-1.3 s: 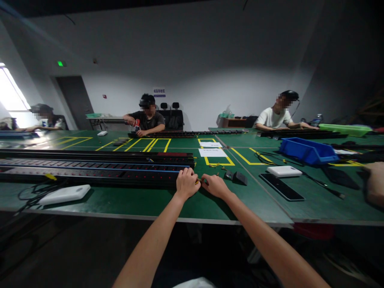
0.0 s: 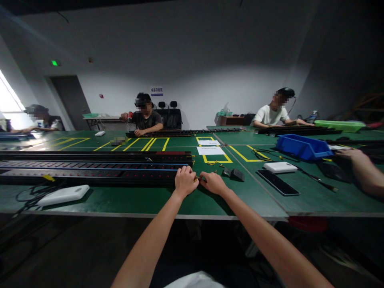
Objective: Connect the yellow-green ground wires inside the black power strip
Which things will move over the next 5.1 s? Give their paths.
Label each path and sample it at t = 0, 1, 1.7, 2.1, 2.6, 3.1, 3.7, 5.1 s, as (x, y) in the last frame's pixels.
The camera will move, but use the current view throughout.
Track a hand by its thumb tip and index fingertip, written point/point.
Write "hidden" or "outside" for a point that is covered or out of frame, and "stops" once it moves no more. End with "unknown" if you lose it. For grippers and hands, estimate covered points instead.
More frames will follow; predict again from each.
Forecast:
right hand: (201, 179)/(201, 179) (202, 179)/(201, 179) (201, 179)/(201, 178) (201, 179)/(201, 179) (201, 179)/(201, 178) (216, 169)/(217, 164) (232, 164)/(234, 162) (231, 174)/(232, 170)

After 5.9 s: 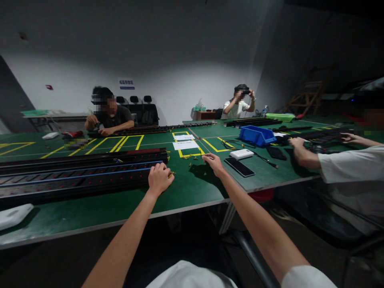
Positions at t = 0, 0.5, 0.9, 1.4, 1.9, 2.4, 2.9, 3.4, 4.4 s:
small black socket module: (203, 159) (203, 158) (201, 163) (194, 166) stops
right hand: (202, 156)/(202, 156) (203, 155)/(203, 153) (201, 158)/(204, 157) (199, 160)/(201, 159) (199, 162)/(201, 158) (205, 160)/(208, 157) (206, 157)/(209, 157) (206, 160)/(210, 158) (210, 160)/(213, 157)

